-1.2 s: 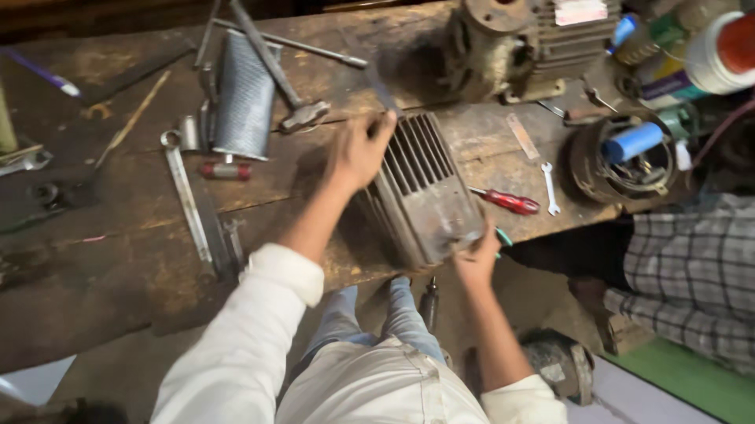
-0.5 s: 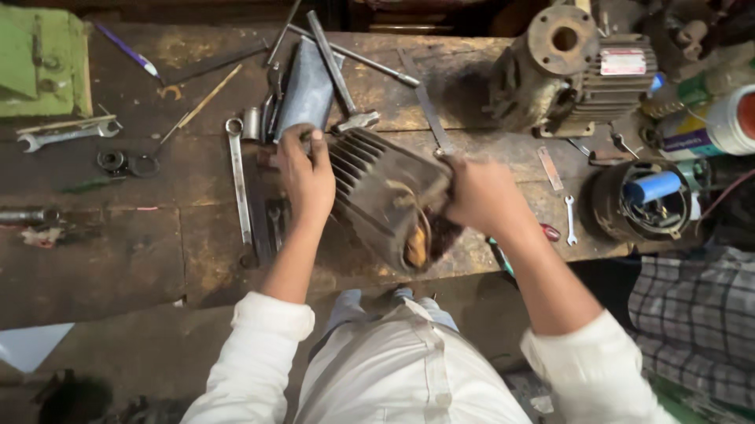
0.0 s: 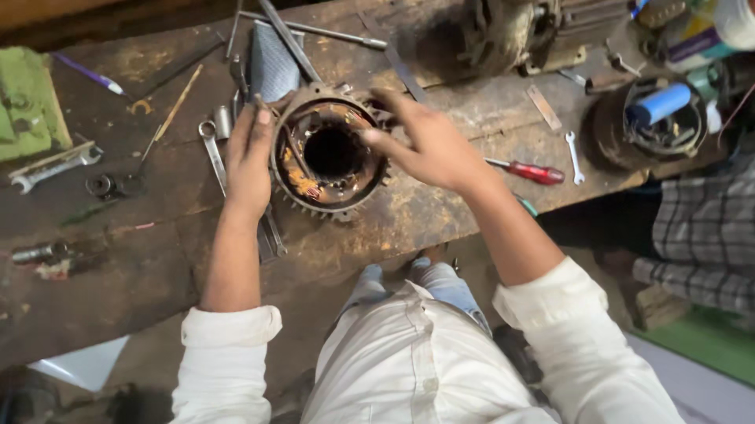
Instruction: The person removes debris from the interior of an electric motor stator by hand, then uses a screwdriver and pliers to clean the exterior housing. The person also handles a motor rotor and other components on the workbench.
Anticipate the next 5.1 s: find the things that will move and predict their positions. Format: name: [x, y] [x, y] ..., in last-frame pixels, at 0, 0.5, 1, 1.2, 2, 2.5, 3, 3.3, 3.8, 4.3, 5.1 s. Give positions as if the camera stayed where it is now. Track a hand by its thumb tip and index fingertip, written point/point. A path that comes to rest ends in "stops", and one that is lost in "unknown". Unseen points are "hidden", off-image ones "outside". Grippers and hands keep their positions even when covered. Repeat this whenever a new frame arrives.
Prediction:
finned motor stator housing: [332, 153] [244, 127] hidden hidden hidden hidden hidden hidden hidden hidden hidden
right hand: [368, 141]/[381, 92] [514, 356]/[527, 354] outside outside [449, 350]/[462, 357] [468, 330]/[465, 337] stops

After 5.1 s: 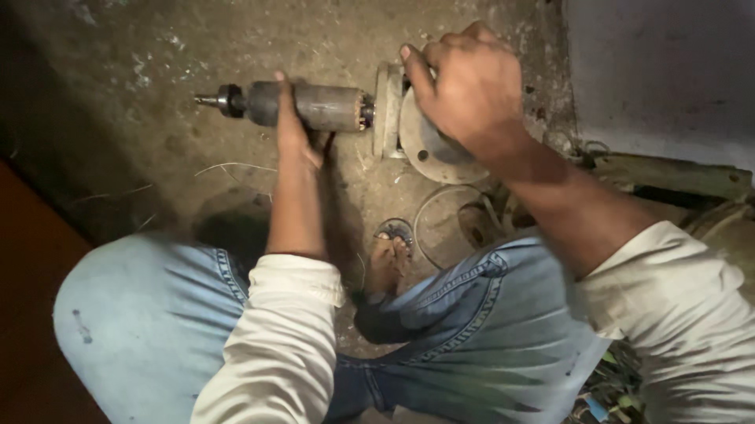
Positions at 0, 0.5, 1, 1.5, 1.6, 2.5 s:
motor rotor with flanged pump housing: [370, 112] [369, 112] [378, 112] [487, 117] [497, 117] [503, 121]
left hand: [264, 54]/[300, 59] [267, 90]/[302, 68] [234, 107]/[277, 55] [416, 74]/[458, 68] [450, 87]/[473, 74] [450, 97]/[507, 97]
right hand: [408, 53]/[433, 63] [414, 57]/[433, 62] [445, 67]/[454, 50] [618, 46]/[586, 40] [616, 58]/[594, 45] [600, 72]/[589, 60]

